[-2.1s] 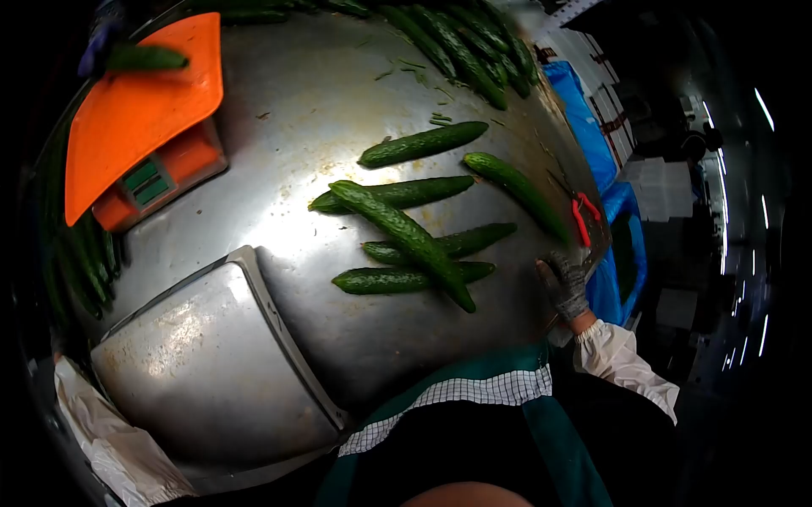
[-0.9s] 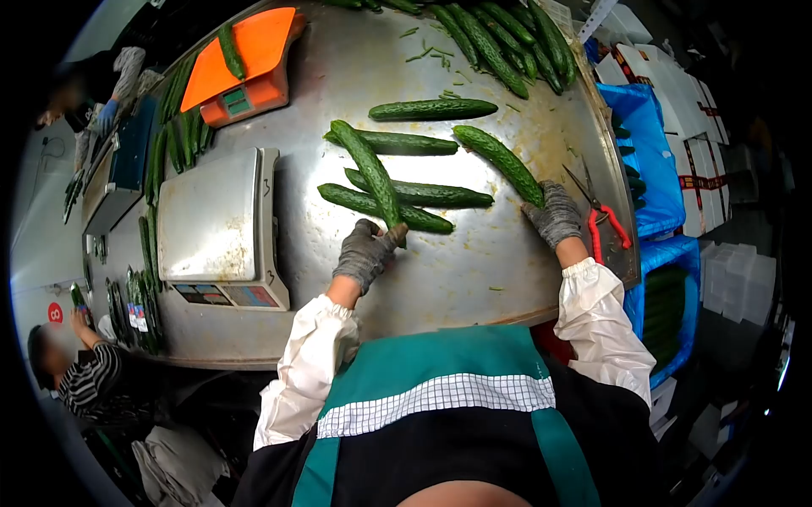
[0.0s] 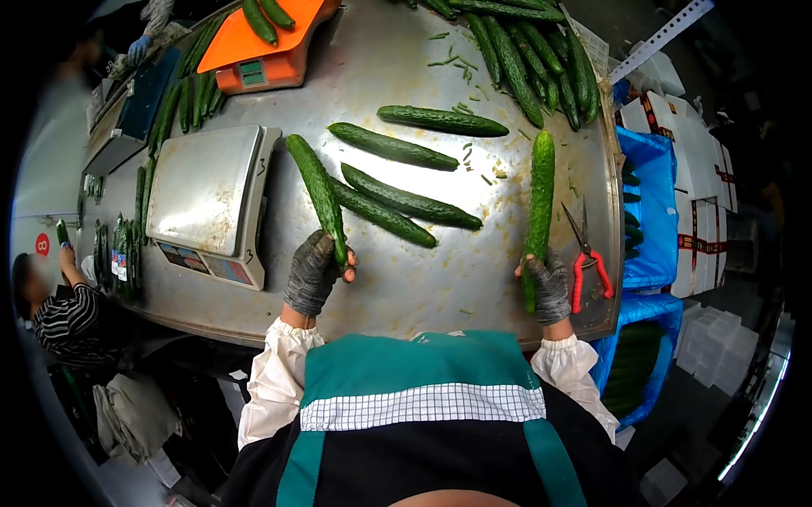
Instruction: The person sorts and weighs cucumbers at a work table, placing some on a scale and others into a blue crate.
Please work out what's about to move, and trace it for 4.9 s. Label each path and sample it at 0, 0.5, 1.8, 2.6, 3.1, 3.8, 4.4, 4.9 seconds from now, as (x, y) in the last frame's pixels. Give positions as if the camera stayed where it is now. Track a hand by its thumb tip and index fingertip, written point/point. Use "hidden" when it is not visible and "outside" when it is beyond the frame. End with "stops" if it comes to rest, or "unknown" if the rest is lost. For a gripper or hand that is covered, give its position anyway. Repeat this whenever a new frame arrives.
dark green cucumber: (320, 193) (382, 151) hidden hidden (148, 199) (133, 263) (133, 263) (137, 207)
light green cucumber: (540, 209) (505, 127) (352, 108) (151, 184) (146, 206) (140, 270) (140, 270) (152, 205)
group of four cucumbers: (406, 171) (406, 171) (362, 173) (381, 183) stops
left hand: (328, 234)/(343, 241) (422, 184)/(426, 194) (430, 123)/(418, 128) (183, 203)/(159, 195) (187, 197)/(161, 182) (155, 172)/(134, 169) (156, 204)/(122, 197) (174, 222)/(144, 204)
right hand: (529, 256)/(528, 255) (515, 182)/(535, 168) (403, 173)/(412, 157) (355, 252)/(351, 201) (388, 241)/(383, 205) (366, 250)/(367, 221) (391, 254)/(392, 224) (423, 261)/(428, 235)

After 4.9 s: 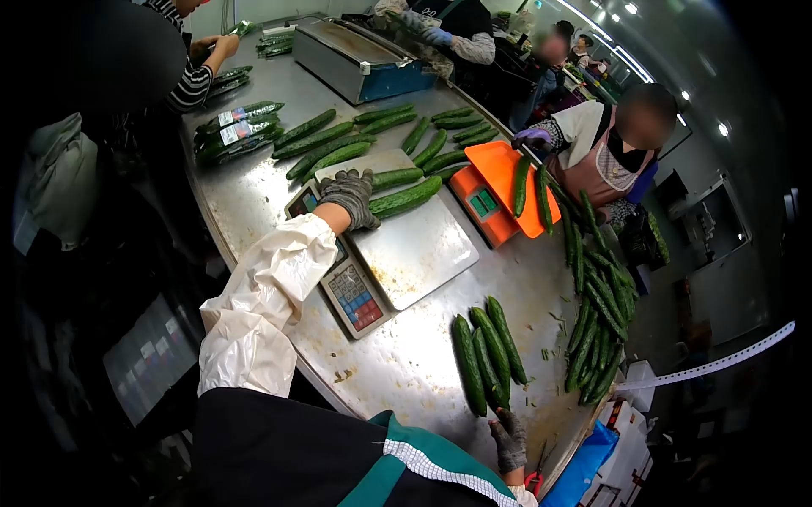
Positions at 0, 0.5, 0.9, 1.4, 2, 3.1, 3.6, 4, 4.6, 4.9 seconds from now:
dark green cucumber: (384, 179) (397, 184) (398, 184) (352, 145) (240, 189) (270, 178) hidden hidden hidden hidden
light green cucumber: (397, 200) (406, 199) (403, 199) (364, 156) (254, 189) (278, 190) (273, 199) stops
group of four cucumbers: (488, 355) (488, 355) (488, 355) (488, 355) (488, 355) (488, 355) (492, 352) (488, 355) (542, 337) (557, 334)
left hand: (376, 225)/(365, 171) (376, 223)/(366, 183) (376, 222)/(372, 181) (343, 196)/(328, 157) (258, 216)/(231, 205) (282, 171)/(271, 164) (469, 384)/(456, 381) (483, 365)/(474, 385) (539, 346)/(529, 364) (553, 334)/(545, 345)
right hand: (492, 422)/(499, 410) (486, 426)/(493, 415) (483, 427)/(490, 417) (486, 429)/(493, 419) (492, 427)/(499, 418) (480, 423)/(518, 404) (475, 395)/(514, 366) (504, 376)/(529, 358) (553, 354)/(564, 353) (559, 359)/(572, 358)

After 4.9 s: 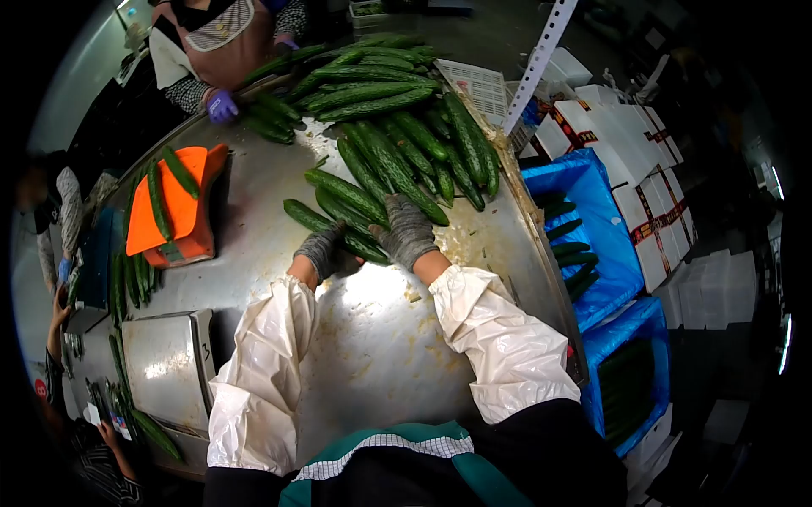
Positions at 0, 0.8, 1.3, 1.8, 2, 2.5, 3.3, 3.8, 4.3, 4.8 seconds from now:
group of four cucumbers: (349, 205) (354, 197) (381, 206) stops
left hand: (340, 217)/(355, 230) (336, 195)/(337, 223) (370, 279)/(343, 253) (462, 389)/(470, 370) (462, 389)/(470, 369) (458, 387)/(462, 364) (486, 380)/(500, 366) (589, 406)/(606, 393) (612, 376)/(616, 358) (611, 358)/(612, 334)
right hand: (375, 229)/(393, 199) (469, 369)/(481, 345) (509, 393)/(535, 370) (508, 393)/(537, 370) (512, 394)/(539, 371) (512, 393)/(540, 370) (574, 420)/(602, 404) (591, 437)/(600, 432) stops

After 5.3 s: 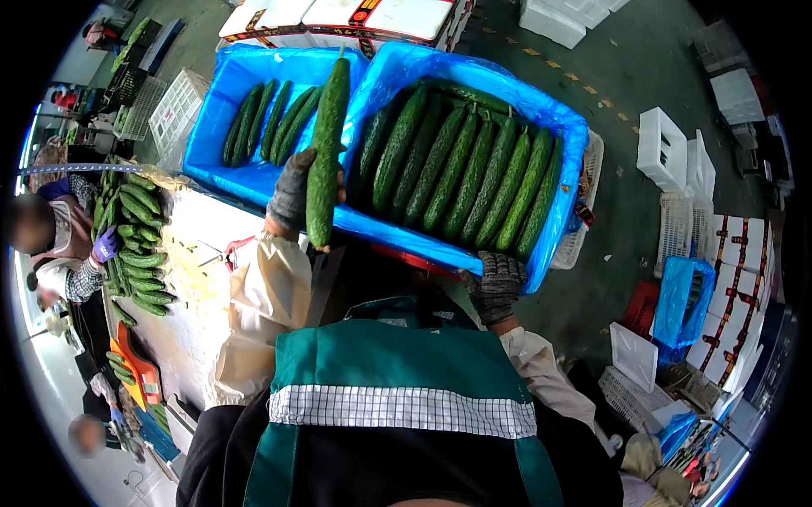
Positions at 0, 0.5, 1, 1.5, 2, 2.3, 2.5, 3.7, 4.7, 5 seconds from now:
long cucumber with stem: (326, 152) (298, 179) (311, 171) (329, 174) (347, 173) (341, 181) (318, 179) (196, 284) (222, 290) (225, 279)
left hand: (312, 145)/(345, 148) (285, 176)/(322, 167) (304, 171)/(327, 160) (320, 178)/(338, 165) (336, 183)/(356, 169) (329, 191)/(352, 179) (279, 206)/(305, 191) (174, 311)/(190, 290) (209, 307)/(223, 296) (220, 292)/(228, 283)
right hand: (464, 270)/(483, 253) (466, 272)/(484, 252) (464, 272)/(482, 251) (465, 271)/(482, 250) (389, 259)/(404, 237) (384, 259)/(400, 255) (375, 248)/(388, 262) (411, 307)/(428, 297) (350, 244)/(357, 236) (408, 200)/(421, 184)

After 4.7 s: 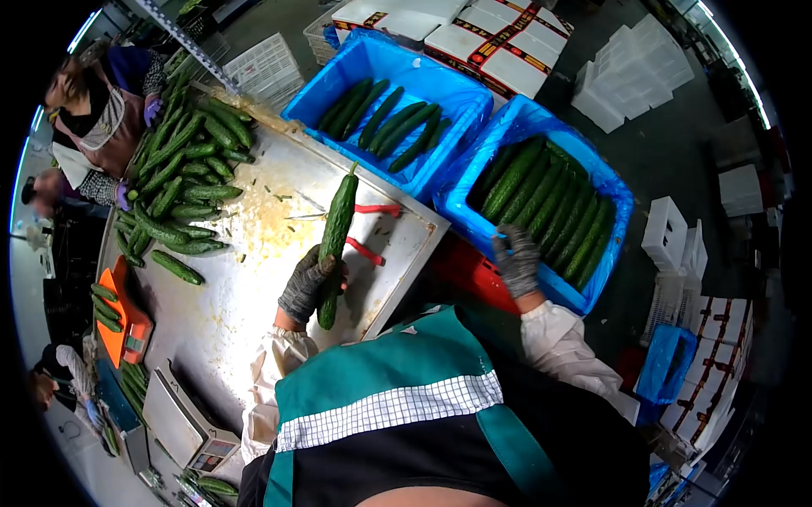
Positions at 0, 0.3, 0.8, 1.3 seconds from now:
long cucumber with stem: (334, 247) (343, 235) (357, 216) (353, 221)
left hand: (329, 257)/(338, 252) (344, 246)/(344, 241) (362, 229)/(356, 223) (360, 233)/(351, 229)
right hand: (497, 236)/(501, 232) (531, 218)/(541, 210) (541, 144)/(555, 143) (519, 141)/(545, 136)

